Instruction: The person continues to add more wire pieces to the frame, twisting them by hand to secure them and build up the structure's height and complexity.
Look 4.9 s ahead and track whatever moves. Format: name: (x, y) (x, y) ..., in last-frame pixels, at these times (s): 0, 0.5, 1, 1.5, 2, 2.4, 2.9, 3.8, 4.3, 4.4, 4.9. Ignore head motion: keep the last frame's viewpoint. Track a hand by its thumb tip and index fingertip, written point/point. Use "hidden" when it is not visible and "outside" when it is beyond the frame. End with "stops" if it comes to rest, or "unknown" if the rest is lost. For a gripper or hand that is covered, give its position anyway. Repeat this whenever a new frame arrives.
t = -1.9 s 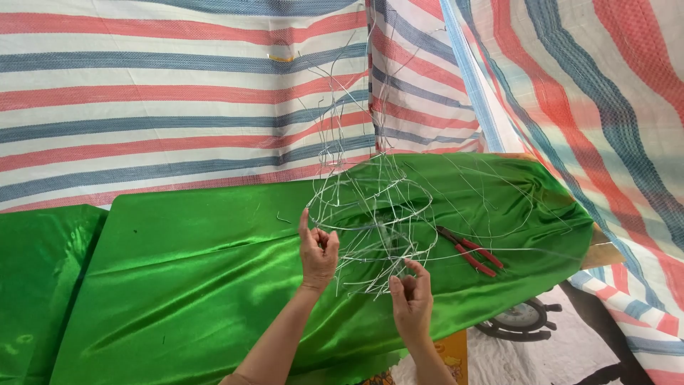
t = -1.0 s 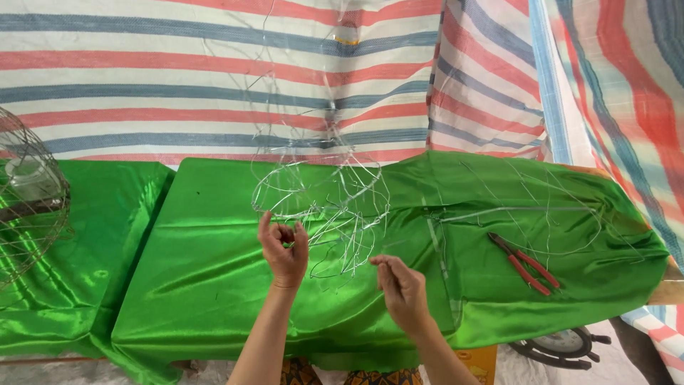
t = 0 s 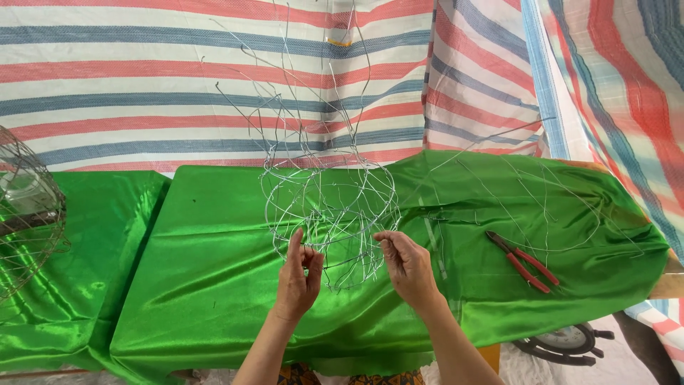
silver wire basket frame: (329, 206) (336, 202) (350, 206) (343, 199) (322, 190) (325, 194) (330, 198) (331, 199) (334, 203) (336, 203) (344, 200)
long silver wire strand: (430, 173) (413, 163) (452, 164) (434, 172) (449, 214) (423, 184) (401, 154) (414, 162) (422, 161) (423, 163) (427, 170)
left hand: (317, 258)/(298, 232) (325, 250)/(306, 220) (293, 252)/(278, 232) (345, 272)/(346, 249) (287, 234)/(309, 219) (296, 245)/(314, 233) (354, 248)/(320, 240) (331, 239)/(306, 246) (329, 273)/(327, 256) (329, 270)/(331, 249) (365, 252)/(343, 236)
right hand: (385, 244)/(376, 243) (372, 245)/(366, 252) (395, 234)/(387, 240) (386, 244)/(383, 253) (396, 273)/(388, 268) (407, 243)/(396, 236) (368, 235)/(364, 217) (371, 244)/(365, 228) (379, 241)/(372, 229) (380, 239)/(373, 229) (377, 242)/(373, 239)

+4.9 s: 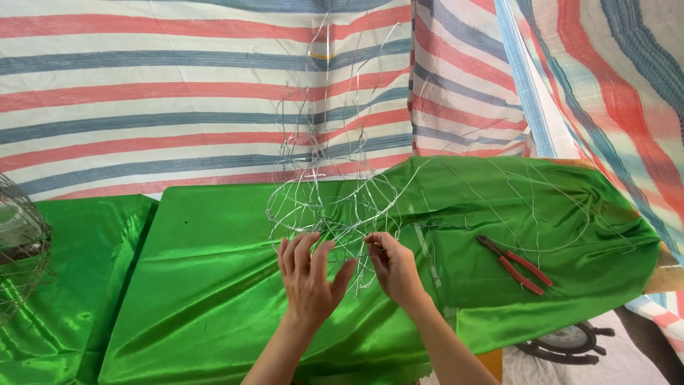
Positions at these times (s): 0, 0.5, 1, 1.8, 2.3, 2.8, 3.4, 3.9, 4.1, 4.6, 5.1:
silver wire basket frame: (332, 211) (340, 211) (339, 214) (321, 217) (334, 224) (332, 223) (336, 224) (347, 221) (346, 219) (346, 211) (333, 206)
long silver wire strand: (413, 176) (414, 179) (408, 192) (484, 218) (429, 185) (430, 190) (413, 189) (453, 204) (460, 225) (454, 240) (409, 240)
left hand: (355, 260)/(333, 246) (341, 241)/(323, 230) (317, 218)/(313, 219) (306, 272)/(329, 250) (317, 297)/(344, 280) (341, 294)/(349, 275) (366, 311)/(356, 260) (367, 302)/(363, 268) (366, 308)/(359, 270) (352, 267)/(363, 256) (338, 236)/(347, 228)
right hand: (369, 249)/(365, 247) (366, 256)/(366, 260) (368, 256)/(366, 260) (412, 270)/(403, 260) (387, 260)/(377, 249) (395, 258)/(385, 250) (383, 266)/(373, 255) (409, 270)/(403, 255) (413, 282)/(407, 267) (410, 299)/(404, 282) (409, 307)/(401, 293)

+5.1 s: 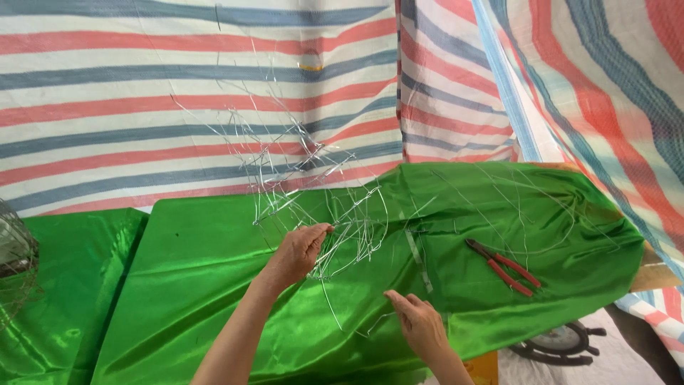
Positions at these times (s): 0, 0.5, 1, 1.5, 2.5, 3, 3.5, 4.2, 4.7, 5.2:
silver wire basket frame: (318, 209) (329, 223) (332, 226) (350, 231) (354, 219) (355, 217) (361, 218) (362, 226) (368, 239) (404, 270)
long silver wire strand: (395, 241) (456, 246) (432, 221) (406, 288) (394, 301) (393, 304) (377, 294) hidden hidden hidden
left hand: (324, 238)/(333, 229) (337, 277)/(350, 255) (358, 304)/(356, 270) (334, 283)/(356, 265) (353, 289)/(358, 249) (354, 289)/(360, 234) (349, 286)/(358, 268) (351, 297)/(357, 295) (342, 321)/(361, 312) (361, 350)/(388, 340)
right hand: (397, 306)/(389, 293) (406, 279)/(400, 269) (400, 254)/(397, 249) (430, 249)/(431, 228) (417, 328)/(410, 329) (419, 325)/(414, 329) (376, 304)/(372, 305) (463, 228)/(450, 221) (420, 201)/(400, 205) (370, 300)/(359, 289)

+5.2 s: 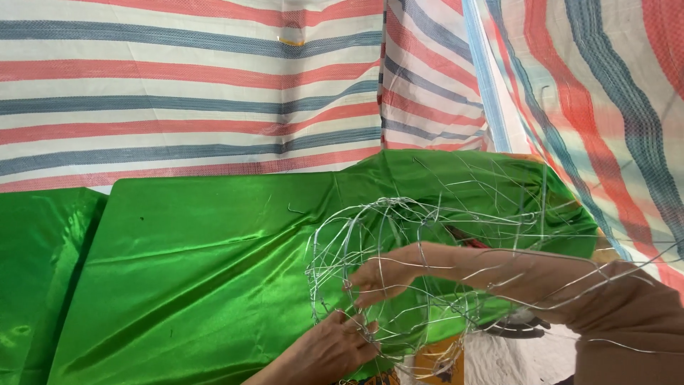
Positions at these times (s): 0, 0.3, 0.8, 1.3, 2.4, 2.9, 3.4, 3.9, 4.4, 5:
silver wire basket frame: (390, 273) (393, 278) (386, 268) (376, 256) (372, 238) (377, 247) (367, 233) (372, 235) (363, 235) (362, 232)
left hand: (346, 357)/(374, 346) (343, 349)/(366, 343) (342, 335)/(345, 345) (333, 322)/(347, 327) (331, 307)/(333, 303) (327, 315)/(340, 309) (341, 319)/(349, 300) (354, 320)/(353, 304) (353, 317)/(356, 302) (355, 316)/(357, 298)
right hand: (358, 306)/(344, 293) (366, 316)/(365, 317) (368, 237)/(373, 240) (400, 221)/(401, 224) (376, 192)/(391, 192) (405, 212)/(398, 220) (473, 160)/(484, 165) (473, 178)/(478, 169) (413, 228)/(407, 235) (411, 209)/(408, 208)

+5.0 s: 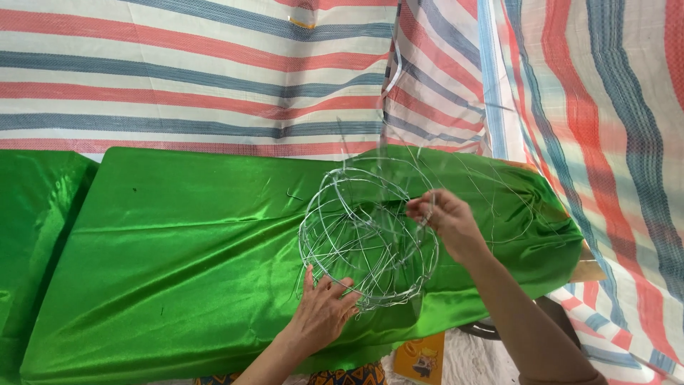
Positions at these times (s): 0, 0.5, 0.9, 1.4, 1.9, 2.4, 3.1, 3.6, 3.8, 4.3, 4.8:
silver wire basket frame: (370, 228) (372, 232) (376, 235) (382, 231) (386, 237) (380, 235) (373, 239) (377, 239) (378, 237) (384, 238) (389, 237)
left hand: (354, 311)/(358, 294) (361, 315)/(363, 290) (345, 313)/(359, 298) (305, 286)/(314, 278) (324, 297)/(334, 306) (334, 315)/(342, 296) (373, 329)/(338, 294) (369, 316)/(339, 297) (365, 314)/(341, 295) (342, 315)/(345, 297) (347, 312)/(346, 308)
right hand: (422, 209)/(420, 207) (400, 215)/(401, 218) (407, 213)/(403, 216) (413, 211)/(410, 215) (421, 200)/(419, 202) (419, 195)/(418, 198) (411, 202)/(411, 204) (425, 202)/(422, 209) (435, 203)/(433, 207) (443, 206)/(438, 207) (423, 327)/(416, 326)

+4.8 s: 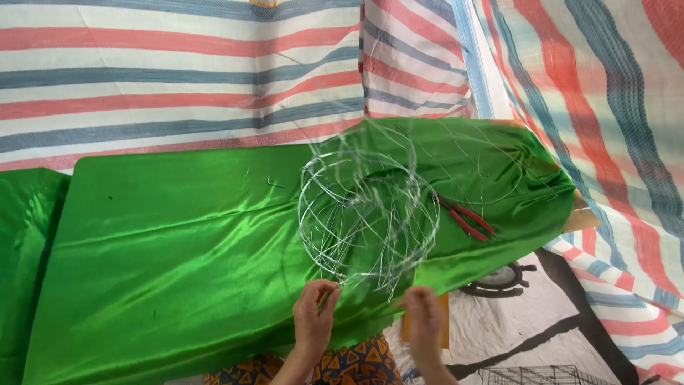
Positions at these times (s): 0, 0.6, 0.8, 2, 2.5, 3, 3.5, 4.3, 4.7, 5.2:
silver wire basket frame: (369, 214) (375, 217) (377, 217) (373, 212) (365, 212) (348, 202) (340, 194) (339, 198) (341, 203) (344, 209)
left hand: (336, 292)/(334, 288) (360, 308)/(357, 304) (342, 299)/(346, 300) (322, 282)/(332, 281) (323, 285)/(331, 283) (315, 278)/(324, 279) (309, 265)/(319, 273) (310, 268)/(321, 279) (305, 273)/(315, 286) (301, 280)/(311, 292)
right hand: (410, 296)/(403, 296) (348, 315)/(352, 294) (351, 308)/(358, 297) (368, 307)/(371, 303) (370, 308)/(371, 302) (370, 300)/(371, 289) (366, 296)/(369, 286) (373, 292)/(381, 271) (372, 298)/(371, 284) (372, 295)/(370, 296)

